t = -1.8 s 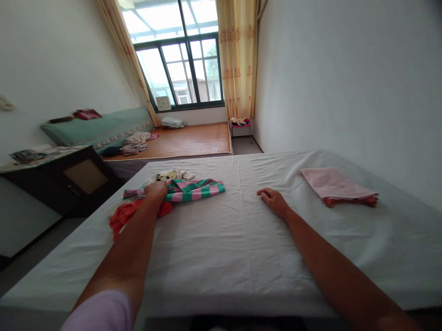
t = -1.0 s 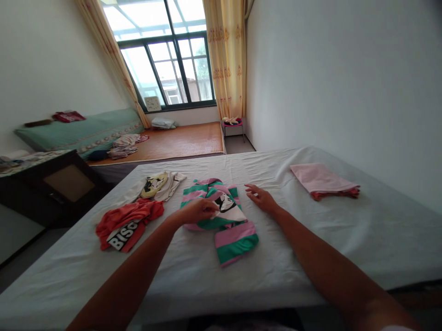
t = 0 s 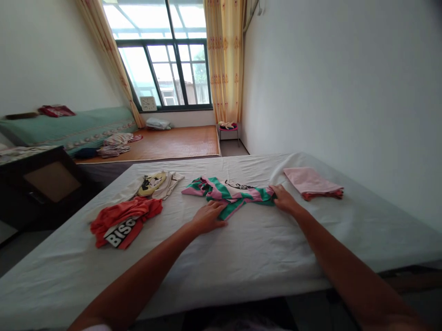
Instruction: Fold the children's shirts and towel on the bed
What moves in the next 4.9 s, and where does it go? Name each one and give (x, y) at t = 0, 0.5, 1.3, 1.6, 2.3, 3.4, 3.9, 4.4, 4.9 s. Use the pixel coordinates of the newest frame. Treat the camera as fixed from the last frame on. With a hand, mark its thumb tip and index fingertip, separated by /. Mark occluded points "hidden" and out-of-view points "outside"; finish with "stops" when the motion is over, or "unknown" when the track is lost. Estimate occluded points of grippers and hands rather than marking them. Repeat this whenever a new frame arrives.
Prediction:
pink and green striped shirt: (229, 192) (233, 166) (224, 139) (227, 191) (229, 196) (229, 192) (230, 186) (232, 186) (231, 194)
left hand: (224, 221)/(227, 208) (171, 144)/(170, 141) (173, 128)/(172, 130) (181, 220)/(186, 217) (197, 204)/(200, 201) (191, 217)/(186, 216) (198, 175)/(198, 178) (200, 192)/(202, 188) (196, 186)/(197, 184)
right hand: (274, 198)/(267, 189) (298, 139)/(297, 137) (283, 134)/(279, 131) (283, 201)/(277, 201) (256, 179)/(255, 176) (278, 207)/(273, 207) (268, 184)/(270, 178) (269, 185)/(265, 183) (270, 190)/(270, 190)

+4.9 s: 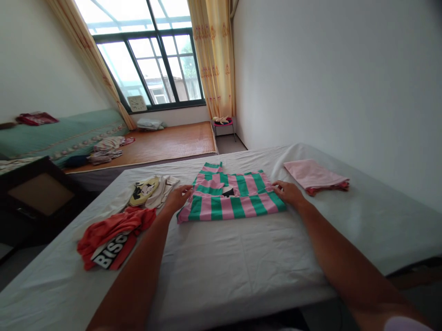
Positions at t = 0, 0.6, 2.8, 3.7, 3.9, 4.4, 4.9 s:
pink and green striped shirt: (231, 196) (231, 196) (233, 198) (230, 202) (225, 203) (236, 199) (228, 204)
left hand: (192, 191)/(193, 188) (202, 186)/(203, 186) (207, 161)/(207, 161) (196, 212)/(201, 209) (195, 201)/(197, 204) (197, 196)/(197, 185) (192, 193)/(194, 183)
right hand: (272, 188)/(271, 187) (272, 188)/(268, 187) (252, 170)/(253, 169) (272, 190)/(266, 193) (251, 191)/(245, 193) (216, 209)/(211, 200) (230, 183)/(226, 179)

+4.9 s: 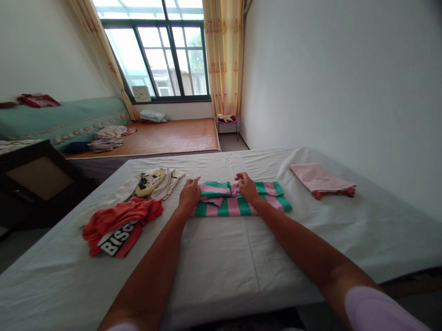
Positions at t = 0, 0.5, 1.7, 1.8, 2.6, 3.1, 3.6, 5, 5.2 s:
pink and green striped shirt: (235, 200) (236, 199) (234, 199) (233, 201) (234, 199) (238, 198) (217, 200) stops
left hand: (200, 187)/(202, 178) (219, 198)/(219, 189) (220, 197)/(224, 195) (221, 197)/(224, 195) (213, 193)/(213, 192) (210, 193)/(201, 187) (191, 181)/(196, 181) (206, 191)/(207, 187) (207, 192)/(208, 187)
right hand: (238, 180)/(233, 176) (248, 193)/(249, 184) (236, 196)/(236, 192) (228, 196)/(231, 194) (251, 192)/(249, 188) (271, 190)/(277, 185) (217, 181)/(219, 174) (223, 191)/(230, 196) (221, 192)/(223, 190)

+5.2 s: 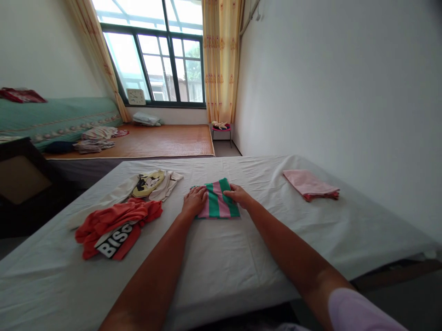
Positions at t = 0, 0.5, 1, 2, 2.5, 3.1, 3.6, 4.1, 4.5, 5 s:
pink and green striped shirt: (216, 200) (241, 183) (313, 176) (318, 183) stops
white shirt with cartoon cat print: (150, 185) (150, 185) (150, 185) (154, 187) (182, 173) (235, 191) (232, 186) (210, 206) (238, 219) (235, 239)
left hand: (207, 194)/(208, 189) (200, 188)/(201, 184) (202, 193)/(203, 190) (153, 190)/(153, 188) (188, 154)/(188, 157) (218, 203)/(220, 196) (191, 158)/(190, 164) (182, 205)/(181, 207) (180, 245)/(184, 243) (199, 213)/(203, 208)
right hand: (221, 194)/(223, 192) (245, 179)/(246, 175) (314, 175)/(317, 174) (248, 204)/(242, 200) (247, 201)/(242, 198) (262, 190)/(263, 181) (272, 183)/(268, 183) (249, 201)/(246, 191) (277, 192)/(274, 192) (255, 206)/(253, 202)

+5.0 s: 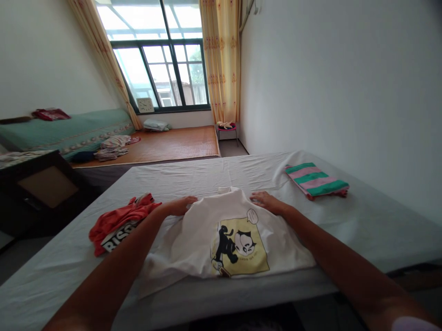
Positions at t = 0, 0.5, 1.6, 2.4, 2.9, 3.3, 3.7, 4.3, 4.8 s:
white shirt with cartoon cat print: (231, 239) (235, 243) (228, 208) (225, 210) (221, 193) (219, 194) (215, 193) (233, 214) (231, 204)
left hand: (196, 214)/(201, 208) (203, 234)/(205, 226) (177, 168)/(179, 165) (167, 242)/(176, 230) (176, 195)/(174, 191) (182, 202)/(181, 195) (170, 186)/(172, 187) (158, 238)/(164, 234) (179, 206)/(179, 201)
right hand: (251, 206)/(250, 202) (252, 207)/(247, 204) (255, 148)/(257, 145) (282, 225)/(272, 207) (268, 186)/(268, 178) (263, 192)/(257, 192) (263, 199)/(255, 195) (303, 202)/(300, 207) (281, 179)/(281, 181)

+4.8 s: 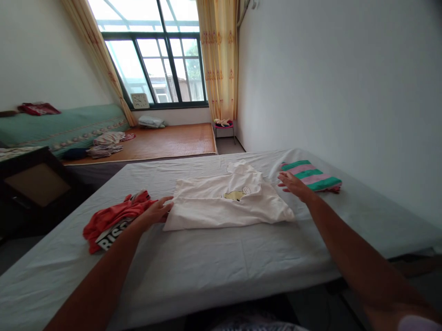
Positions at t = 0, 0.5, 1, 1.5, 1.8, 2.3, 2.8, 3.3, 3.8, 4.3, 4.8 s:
left hand: (176, 203)/(176, 198) (179, 215)/(180, 207) (175, 208)/(177, 206) (180, 206)/(182, 206) (181, 210)/(180, 207) (176, 206)/(179, 200) (194, 213)/(195, 203) (182, 207)/(182, 199) (178, 209)/(183, 201) (179, 208)/(185, 207) (243, 190)/(238, 185)
right hand: (277, 176)/(277, 178) (278, 190)/(272, 185) (273, 187)/(272, 189) (253, 177)/(250, 174) (253, 185)/(254, 177) (257, 172)/(257, 164) (258, 202)/(254, 192) (262, 197)/(259, 190) (271, 196)/(270, 189) (272, 191)/(271, 185) (268, 185)/(268, 184)

